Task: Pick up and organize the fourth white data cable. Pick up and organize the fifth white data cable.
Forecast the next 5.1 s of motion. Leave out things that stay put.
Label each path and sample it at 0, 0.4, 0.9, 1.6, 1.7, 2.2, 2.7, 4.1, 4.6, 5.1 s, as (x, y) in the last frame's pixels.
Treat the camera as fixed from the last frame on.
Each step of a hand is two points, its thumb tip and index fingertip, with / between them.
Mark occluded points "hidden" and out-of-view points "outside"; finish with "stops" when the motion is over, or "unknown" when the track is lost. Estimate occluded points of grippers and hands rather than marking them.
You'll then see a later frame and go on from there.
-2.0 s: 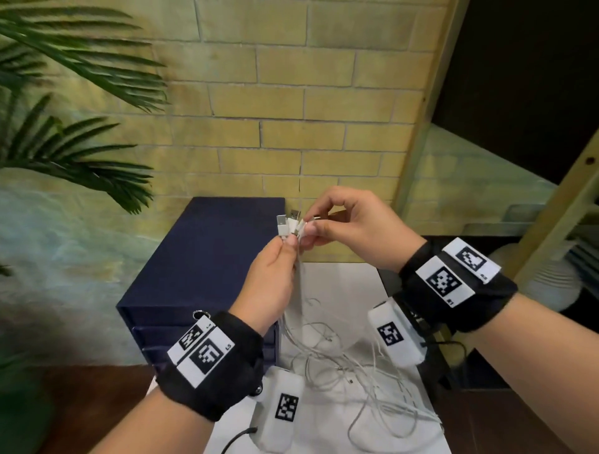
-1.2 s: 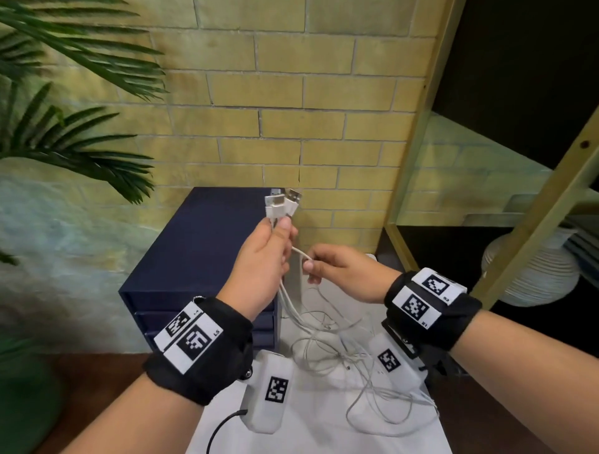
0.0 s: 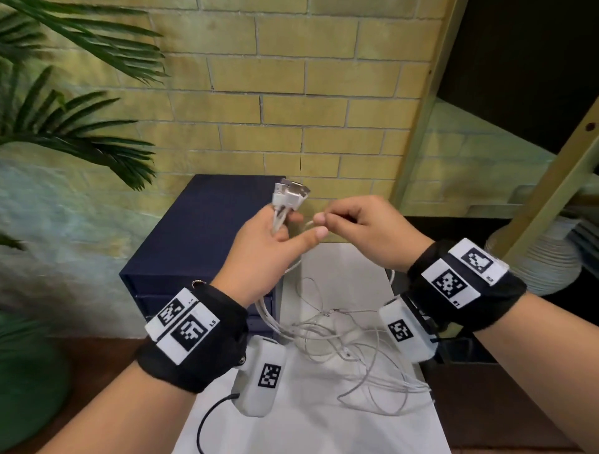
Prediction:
bundle of white data cables: (285, 328) (285, 320) (272, 314) (269, 322) (263, 327) (259, 365) (275, 338) (286, 315) (288, 316) (285, 320)
left hand: (324, 227)/(303, 223) (297, 204)/(300, 219) (238, 183)/(240, 200) (257, 197)/(259, 214) (254, 200)/(255, 215) (272, 242)/(253, 259) (284, 249)/(275, 264) (286, 218)/(306, 238) (270, 215)/(283, 245) (263, 219)/(277, 236)
right hand: (315, 215)/(316, 234) (324, 226)/(328, 240) (383, 212)/(370, 213) (369, 293)/(372, 308) (377, 316)/(380, 328) (387, 326)/(383, 317) (352, 325)/(342, 305) (288, 219)/(290, 210) (297, 279)/(295, 288) (346, 259)/(346, 269)

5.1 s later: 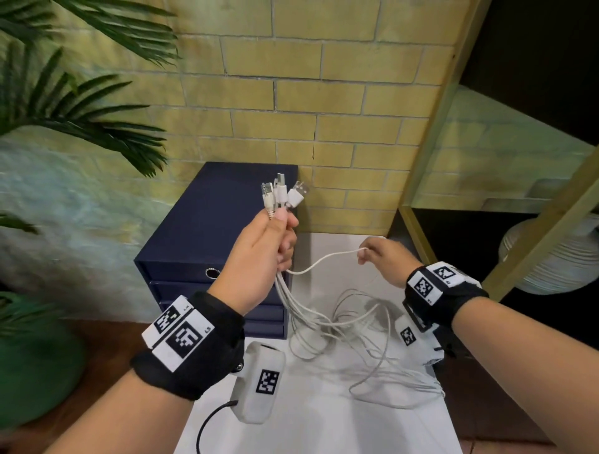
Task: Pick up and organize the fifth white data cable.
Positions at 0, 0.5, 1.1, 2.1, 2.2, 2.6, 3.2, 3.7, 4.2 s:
bundle of white data cables: (299, 311) (291, 318) (309, 334) (293, 316) (292, 318) (289, 314) (282, 305) (285, 317) (276, 349)
left hand: (282, 209)/(296, 227) (270, 205)/(282, 227) (342, 234)/(335, 239) (274, 206)/(277, 223) (273, 204)/(273, 219) (264, 198)/(259, 209) (251, 198)/(249, 214) (270, 212)/(268, 228) (286, 251)/(288, 260)
right hand: (360, 251)/(360, 261) (398, 218)/(402, 215) (344, 236)/(344, 242) (395, 263)/(387, 278) (395, 267)/(391, 298) (406, 374)/(423, 368) (321, 305)/(340, 318) (355, 348)/(371, 353) (321, 322)/(320, 323)

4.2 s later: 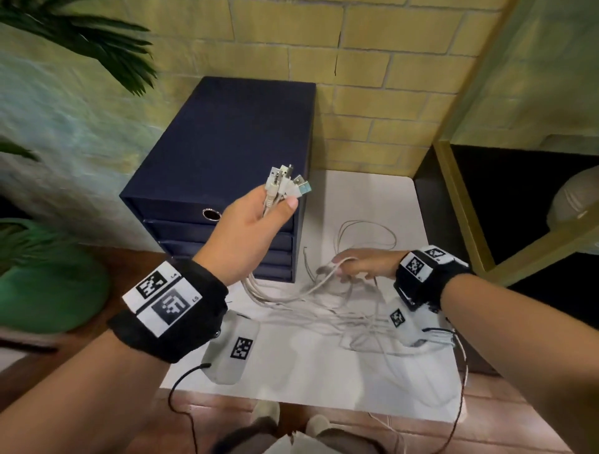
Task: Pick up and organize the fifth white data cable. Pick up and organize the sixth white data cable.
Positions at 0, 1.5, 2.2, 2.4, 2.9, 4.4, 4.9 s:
bundle of white data cables: (281, 301) (288, 287) (313, 264) (321, 264) (323, 282) (310, 269) (295, 235)
left hand: (294, 194)/(297, 206) (294, 188)/(286, 206) (323, 157)/(342, 172) (336, 164)/(337, 198) (345, 163)/(360, 187) (358, 158)/(352, 169) (283, 82)/(285, 92)
right hand: (332, 273)/(331, 271) (370, 198)/(367, 199) (355, 184)/(370, 171) (345, 187)/(360, 175) (342, 182)/(347, 183) (369, 196)/(371, 211) (433, 248)/(431, 269)

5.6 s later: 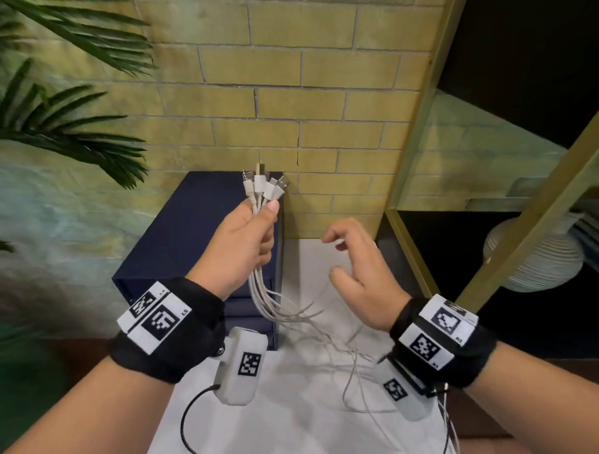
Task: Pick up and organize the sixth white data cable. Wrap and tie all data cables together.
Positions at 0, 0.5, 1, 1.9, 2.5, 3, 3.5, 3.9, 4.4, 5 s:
bundle of white data cables: (271, 307) (286, 274) (297, 281) (371, 231) (366, 198) (333, 202) (325, 227) (325, 220) (334, 232) (235, 194)
left hand: (271, 202)/(264, 224) (242, 191)/(244, 218) (260, 198)/(272, 226) (267, 219)/(236, 204) (359, 257)/(331, 262) (378, 270)/(359, 279) (357, 266)/(329, 284) (355, 247)/(331, 272) (361, 247)/(361, 280) (253, 179)/(272, 190)
right hand: (328, 265)/(320, 243) (308, 292)/(323, 299) (306, 312)/(310, 287) (357, 219)/(385, 251) (383, 164)/(375, 179) (350, 141)/(348, 151) (319, 162)/(334, 155) (320, 118)/(329, 114) (327, 112)/(331, 104) (326, 286)/(320, 278)

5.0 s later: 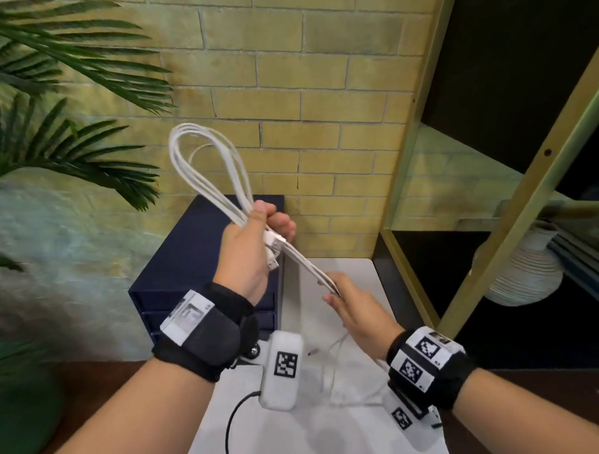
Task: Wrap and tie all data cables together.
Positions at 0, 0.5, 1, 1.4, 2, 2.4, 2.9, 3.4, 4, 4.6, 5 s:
bundle of white data cables: (245, 213) (280, 236) (313, 253) (326, 243) (327, 239) (326, 241) (300, 233) (225, 212) (306, 256) (305, 274) (304, 274)
left hand: (261, 201)/(277, 210) (288, 246)/(283, 258) (341, 302)/(314, 298) (320, 285)/(311, 296) (349, 276)/(338, 259) (352, 285)/(347, 289) (333, 252)/(330, 277) (270, 215)/(273, 217) (320, 287)/(324, 286) (325, 312)/(312, 313) (329, 301)/(325, 305)
right hand: (324, 295)/(319, 288) (309, 292)/(301, 293) (314, 245)/(328, 240) (333, 209)/(344, 204) (335, 180)/(331, 192) (330, 167)/(332, 182) (336, 190)/(315, 189) (326, 285)/(323, 290) (305, 289)/(299, 286) (308, 292)/(296, 251) (324, 287)/(294, 253)

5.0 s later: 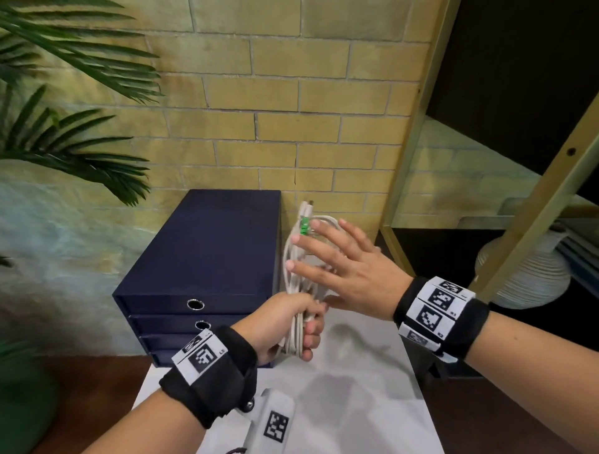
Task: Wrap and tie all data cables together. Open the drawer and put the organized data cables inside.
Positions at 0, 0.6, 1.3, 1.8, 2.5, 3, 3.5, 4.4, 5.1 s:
bundle of white data cables: (299, 281) (322, 305) (328, 258) (280, 259) (244, 297) (129, 340) (105, 341) (105, 326) (138, 306)
navy blue drawer with ring pull: (202, 325) (202, 325) (202, 325) (202, 325) (202, 325) (202, 325) (145, 352) outside outside
left hand: (326, 311)/(322, 315) (319, 338)/(325, 336) (310, 249)/(319, 251) (323, 258)/(323, 264) (246, 257)/(249, 284) (139, 289)/(126, 327) (126, 294)/(107, 319) (111, 269)/(105, 298) (127, 265)/(136, 293)
right hand: (320, 294)/(288, 259) (340, 288)/(321, 270) (358, 259)/(353, 253) (310, 294)/(293, 273) (276, 348)/(267, 323) (190, 405)/(199, 333) (198, 386)/(188, 348) (171, 342)/(188, 336) (149, 341)/(167, 320)

